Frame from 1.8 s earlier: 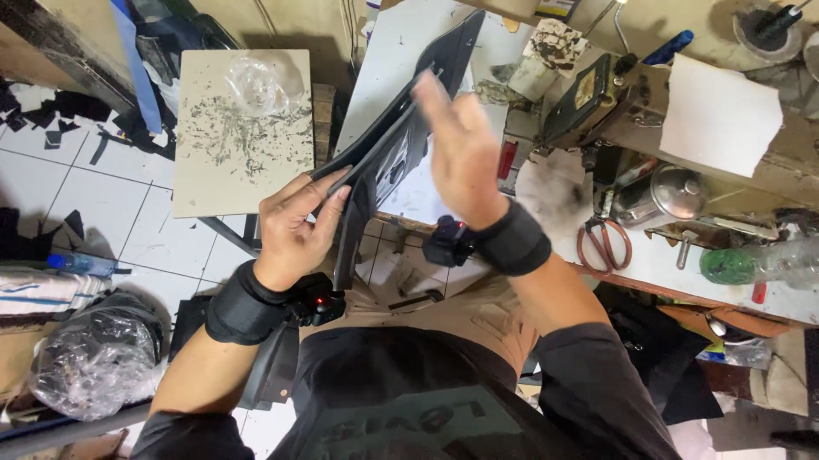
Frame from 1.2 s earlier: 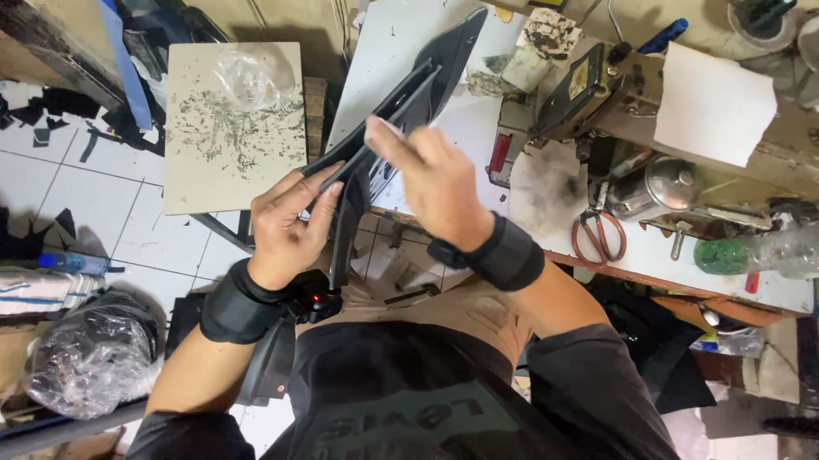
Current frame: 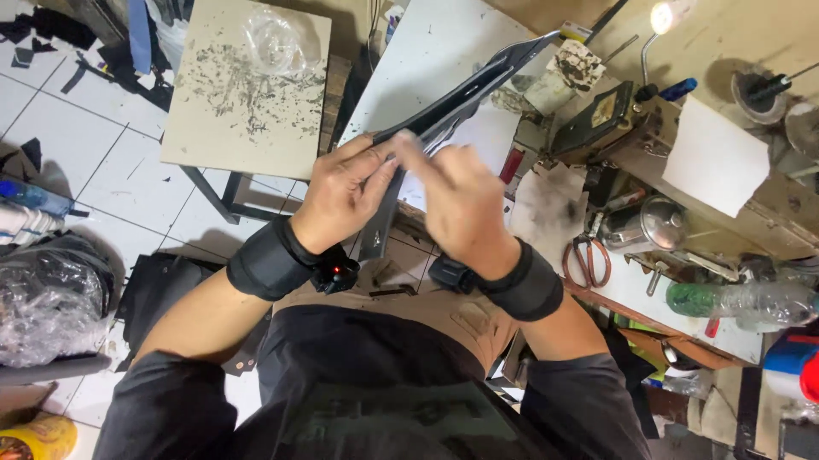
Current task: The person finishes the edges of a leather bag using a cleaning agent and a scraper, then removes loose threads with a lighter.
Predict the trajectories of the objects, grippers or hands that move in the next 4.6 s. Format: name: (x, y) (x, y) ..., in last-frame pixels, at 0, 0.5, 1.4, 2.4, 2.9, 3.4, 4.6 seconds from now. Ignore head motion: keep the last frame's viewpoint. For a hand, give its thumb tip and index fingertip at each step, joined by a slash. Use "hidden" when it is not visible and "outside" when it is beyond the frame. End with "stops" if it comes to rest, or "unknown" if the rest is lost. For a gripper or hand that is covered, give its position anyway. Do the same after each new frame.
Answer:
black leather bag piece: (433, 125) (434, 124) (450, 115) (448, 116) (441, 121) (443, 119) (437, 130)
flat brown scraper stick with white wrap: (409, 142) (404, 145) (499, 77) (511, 62) (490, 82) (514, 70) (512, 70)
left hand: (390, 161)/(397, 137) (395, 163)/(401, 139) (390, 162)/(396, 137) (382, 159)/(390, 137) (380, 167)/(390, 142) (382, 166)/(391, 140) (371, 160)/(376, 138)
right hand: (442, 155)/(414, 122) (433, 162)/(407, 129) (503, 108)/(492, 74) (508, 89)/(500, 52) (498, 111)/(486, 82) (513, 106)/(501, 68) (508, 107)/(514, 59)

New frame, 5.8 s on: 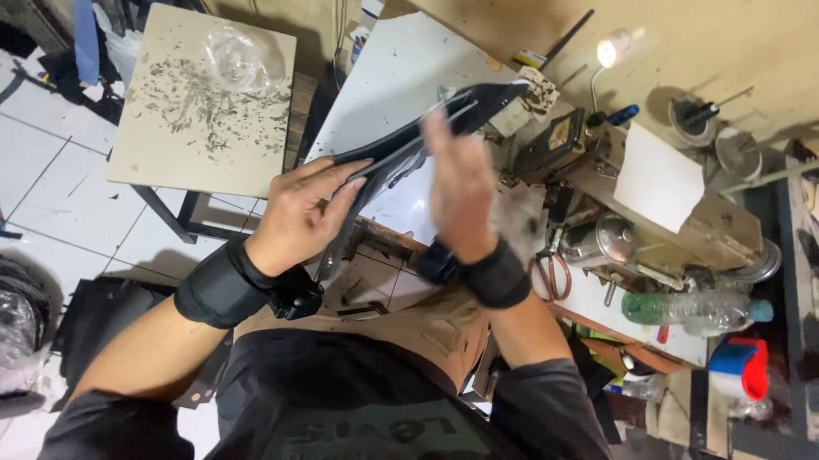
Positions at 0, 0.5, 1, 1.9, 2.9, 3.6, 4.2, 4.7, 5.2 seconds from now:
black leather bag piece: (399, 153) (392, 152) (399, 145) (420, 134) (405, 150) (387, 155) (386, 138) (365, 112) (385, 111)
flat brown scraper stick with white wrap: (436, 120) (417, 129) (419, 121) (469, 98) (459, 120) (449, 125) (458, 96) (589, 36) (499, 96)
left hand: (358, 182)/(365, 157) (362, 182)/(371, 156) (362, 178)/(370, 155) (367, 182)/(378, 158) (380, 166)/(391, 109) (345, 127)/(337, 100) (353, 116)/(336, 62) (329, 76)/(330, 65) (364, 101)/(363, 84)
right hand: (452, 147)/(443, 106) (431, 153)/(416, 118) (424, 167)/(404, 121) (483, 129)/(466, 93) (411, 157)/(467, 72) (435, 162)/(441, 85) (453, 125)/(443, 47) (553, 67)/(560, 14) (497, 106)/(500, 61)

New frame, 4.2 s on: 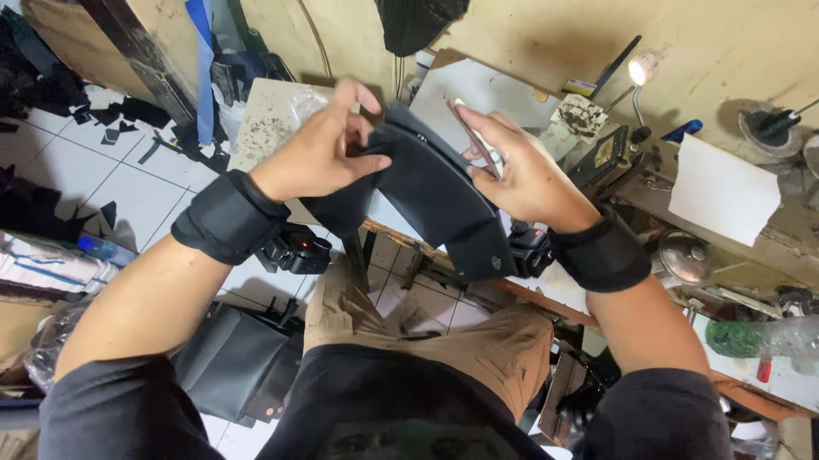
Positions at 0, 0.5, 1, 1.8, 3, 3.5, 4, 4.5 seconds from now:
black leather bag piece: (412, 179) (397, 158) (415, 156) (424, 160) (425, 160) (425, 161) (426, 162) (436, 160)
flat brown scraper stick with white wrap: (476, 141) (591, 81) (517, 138) (483, 136) (431, 154) (413, 168) (442, 151) (495, 130)
left hand: (384, 161)/(370, 118) (367, 130)/(368, 121) (396, 149)/(396, 134) (405, 189)/(411, 168) (408, 192)/(409, 179) (410, 191)/(409, 182) (406, 193)/(407, 177) (407, 193)/(404, 176)
right hand: (473, 166)/(460, 100) (561, 110)/(561, 65) (514, 147)/(515, 108) (478, 155)/(470, 114) (453, 175)/(435, 147) (450, 182)/(423, 161) (465, 171)/(450, 145) (497, 144)/(492, 137)

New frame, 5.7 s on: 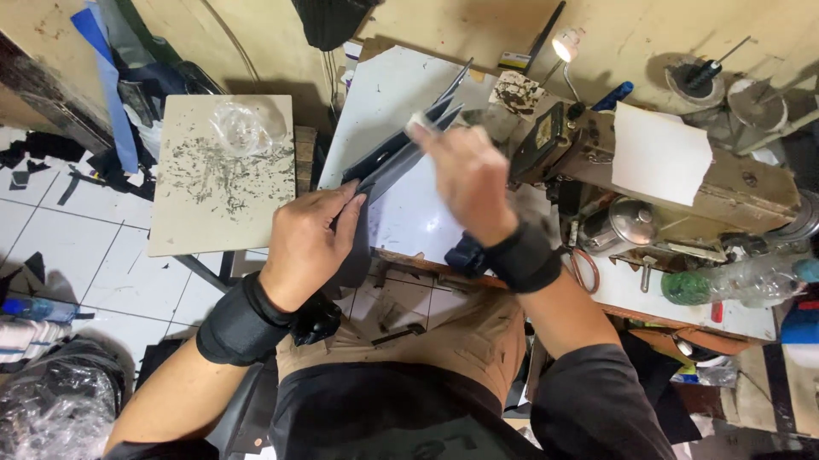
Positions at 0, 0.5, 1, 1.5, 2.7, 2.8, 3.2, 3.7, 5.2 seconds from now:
flat brown scraper stick with white wrap: (420, 124) (354, 171) (353, 174) (368, 158) (460, 108) (430, 132) (460, 112) (426, 129) (459, 121)
right hand: (440, 131)/(432, 122) (393, 177)/(370, 153) (387, 180)/(362, 156) (393, 179)/(366, 153) (468, 127)/(453, 112) (457, 139)/(436, 123) (483, 136)/(462, 104) (442, 138)/(436, 125) (477, 132)/(460, 118)

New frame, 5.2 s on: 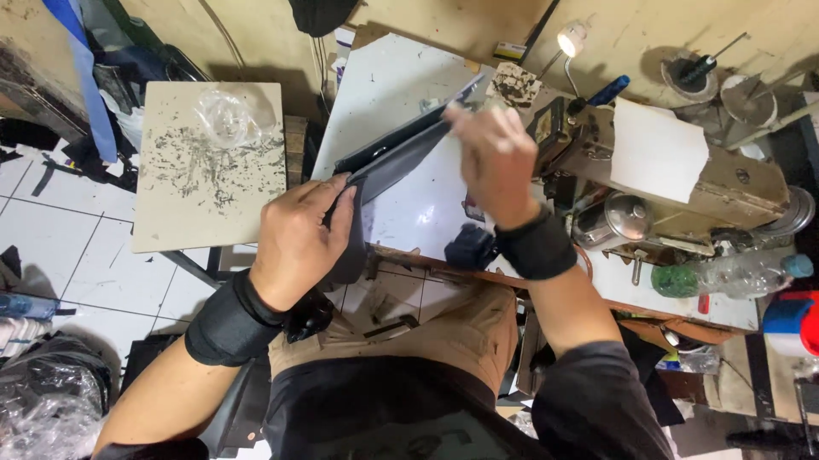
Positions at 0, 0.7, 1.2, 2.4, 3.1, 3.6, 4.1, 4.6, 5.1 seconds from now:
flat brown scraper stick with white wrap: (454, 112) (465, 111) (450, 112) (391, 137) (399, 130) (365, 157) (362, 159) (462, 115) (463, 111)
right hand: (473, 124)/(455, 110) (463, 124)/(450, 115) (470, 119)/(459, 106) (429, 160)/(397, 138) (410, 160)/(383, 146) (388, 180)/(361, 157) (387, 175)/(365, 152) (461, 136)/(450, 116) (463, 134)/(450, 115)

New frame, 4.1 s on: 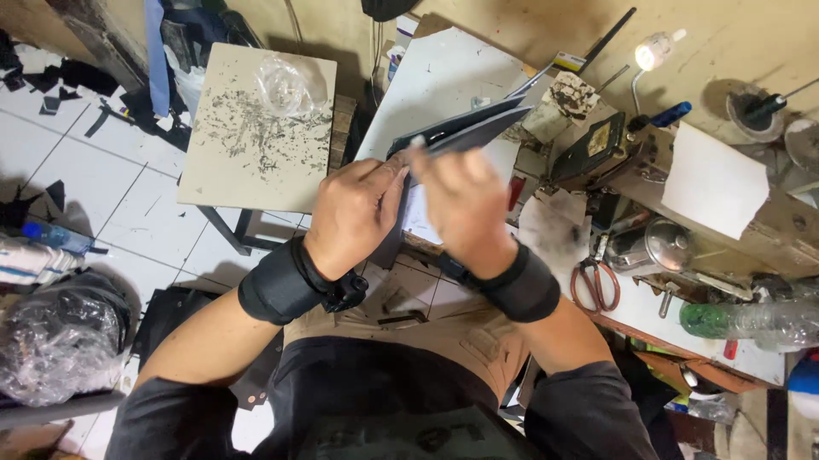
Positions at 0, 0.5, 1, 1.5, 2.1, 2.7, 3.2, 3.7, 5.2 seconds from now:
black leather bag piece: (433, 141) (445, 149) (445, 146) (442, 152) (443, 155) (447, 153) (441, 158) (436, 156) (416, 161)
flat brown scraper stick with white wrap: (418, 144) (525, 116) (526, 113) (511, 126) (556, 122) (527, 125) (490, 124) (524, 105) (430, 143)
right hand: (439, 165)/(423, 138) (519, 137)/(512, 115) (522, 135)/(513, 115) (523, 142)/(517, 121) (559, 137)/(547, 120) (535, 135)/(529, 125) (489, 146)/(486, 119) (510, 128)/(502, 103) (428, 176)/(411, 146)

